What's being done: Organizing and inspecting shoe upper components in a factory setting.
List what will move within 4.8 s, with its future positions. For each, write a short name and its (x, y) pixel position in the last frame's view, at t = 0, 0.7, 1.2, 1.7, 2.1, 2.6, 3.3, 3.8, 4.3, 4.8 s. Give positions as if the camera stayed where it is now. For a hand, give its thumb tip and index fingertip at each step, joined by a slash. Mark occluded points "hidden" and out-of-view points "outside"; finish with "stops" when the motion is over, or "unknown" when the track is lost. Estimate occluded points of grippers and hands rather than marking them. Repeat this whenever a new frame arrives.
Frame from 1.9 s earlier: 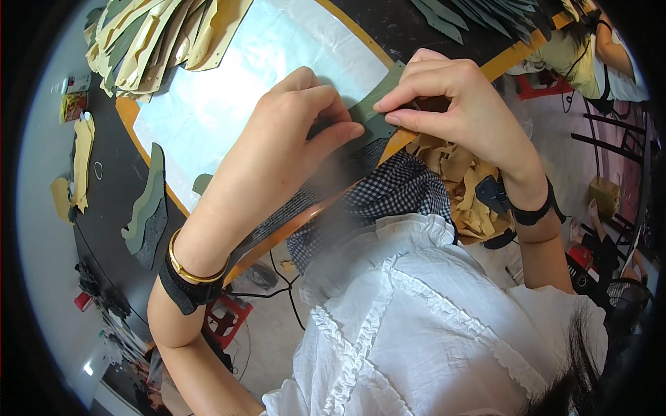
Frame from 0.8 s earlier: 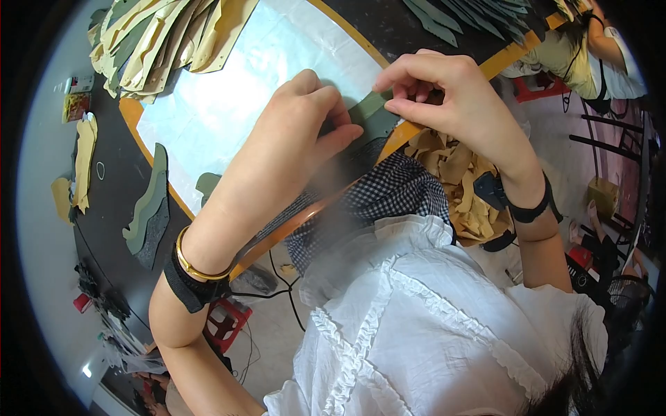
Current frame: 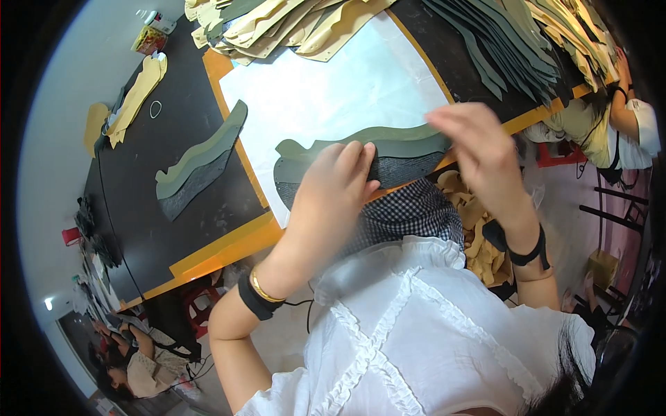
green and black mesh shoe panel: (369, 156) (301, 191) (185, 204) (165, 208) (145, 222) stops
green and black mesh shoe panel: (200, 164) (200, 164) (200, 164) (160, 170) (137, 188) stops
green and black mesh shoe panel: hidden hidden hidden outside outside (353, 154) (357, 145) (354, 140) (344, 160) (355, 165)
yellow backing paper: hidden hidden hidden outside outside (354, 184) (378, 163) (365, 168) (391, 196) (523, 155)
left hand: (371, 186)/(370, 149) (284, 222)/(284, 192) (175, 228)/(172, 210) (164, 202)/(159, 177) (154, 204)/(145, 177) (232, 197)/(235, 184) (310, 166)/(309, 159) (315, 169)/(310, 162) (301, 173)/(300, 164) (297, 175)/(296, 164)
right hand: (454, 134)/(434, 115) (441, 132)/(421, 108) (419, 135)/(392, 128) (413, 48)/(395, 37) outside (449, 113)/(432, 104) (325, 216)/(304, 203) (364, 214)/(353, 208) (414, 214)/(407, 212) (571, 160)/(571, 153)

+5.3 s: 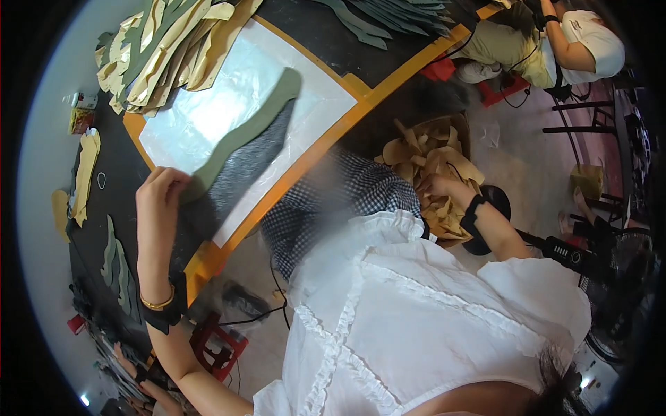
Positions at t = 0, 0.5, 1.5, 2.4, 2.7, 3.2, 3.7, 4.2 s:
green and black mesh shoe panel: (239, 156) (227, 164) stops
stack of dark green strips: (401, 15) (401, 15) (401, 15) outside outside stops
left hand: (181, 190)/(182, 183) (305, 197)/(303, 166) (302, 181)/(296, 185) (219, 247)/(215, 241) (220, 243)/(216, 237) (231, 279)/(228, 275) (232, 326)/(226, 324) (218, 288)/(212, 286)
right hand: (424, 189)/(416, 186) (409, 163)/(406, 153) (416, 169)/(417, 164) (349, 6)/outside (371, 12)/outside (375, 5)/outside outside outside

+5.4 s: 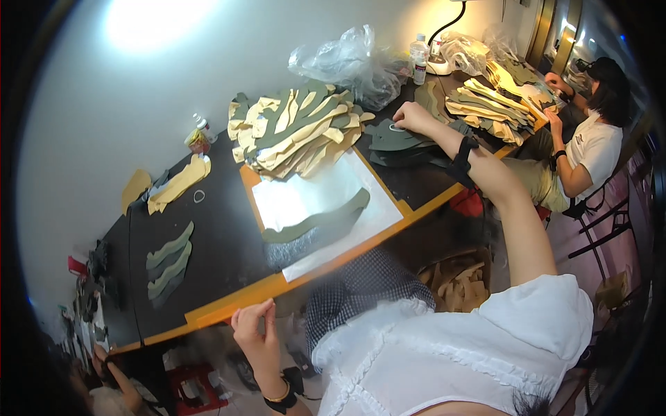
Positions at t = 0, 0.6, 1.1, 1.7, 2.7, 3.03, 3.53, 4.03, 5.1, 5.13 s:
green and black mesh shoe panel: (312, 229) (312, 229) (312, 229) (312, 229) (303, 260) (303, 262) (305, 261) stops
white rubber band: (396, 127) hidden hidden (298, 157) hidden hidden hidden hidden hidden hidden
dark green wavy strip: hidden (392, 134) (392, 137) (314, 246) (291, 235) (297, 238) stops
left hand: (271, 310)/(269, 306) (281, 297)/(280, 292) (291, 293)/(284, 281) (300, 278)/(293, 268) (285, 269)/(274, 264) (285, 271)/(274, 263) (286, 272)/(275, 264) (286, 270)/(275, 263) (288, 273)/(280, 256) (289, 273)/(280, 256)
right hand: (392, 124)/(391, 118) (397, 130)/(396, 126) (400, 140)/(393, 133) (316, 271)/(304, 222) (287, 239)/(288, 240) (295, 246)/(292, 245) stops

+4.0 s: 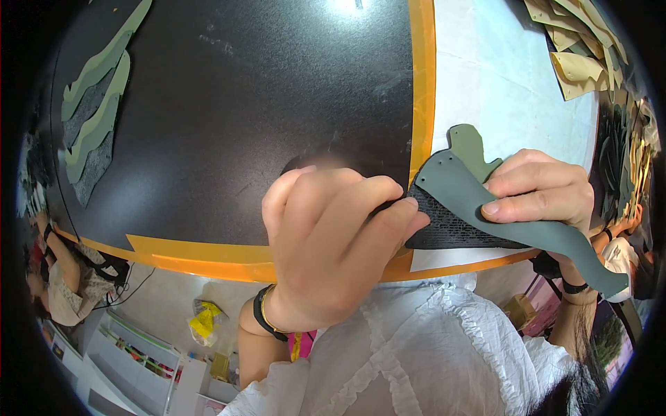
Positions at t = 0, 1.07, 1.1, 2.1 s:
dark green wavy strip: (518, 229) (516, 224) (516, 224) (519, 214)
left hand: (411, 225)/(402, 208) (411, 230)/(424, 196) stops
right hand: (503, 240)/(487, 211) (495, 242)/(482, 205) (495, 243)/(481, 206) (497, 227)/(484, 201)

